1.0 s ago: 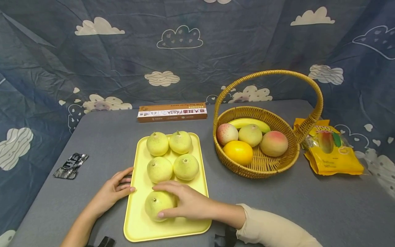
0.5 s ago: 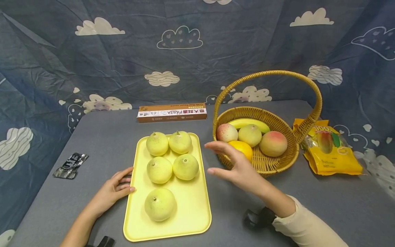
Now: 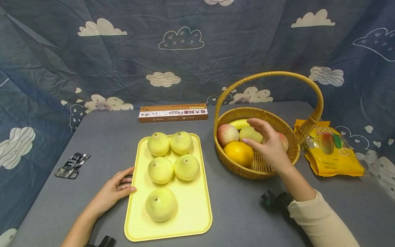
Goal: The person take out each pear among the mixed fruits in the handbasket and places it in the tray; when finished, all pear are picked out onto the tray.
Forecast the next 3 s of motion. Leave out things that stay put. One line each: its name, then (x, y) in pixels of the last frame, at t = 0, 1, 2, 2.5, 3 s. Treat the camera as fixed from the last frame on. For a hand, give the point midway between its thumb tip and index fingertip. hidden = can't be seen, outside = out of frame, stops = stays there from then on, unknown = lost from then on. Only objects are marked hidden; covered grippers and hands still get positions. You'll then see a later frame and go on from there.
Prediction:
pale green pear: (250, 136) (250, 136) (250, 137) (252, 128) hidden

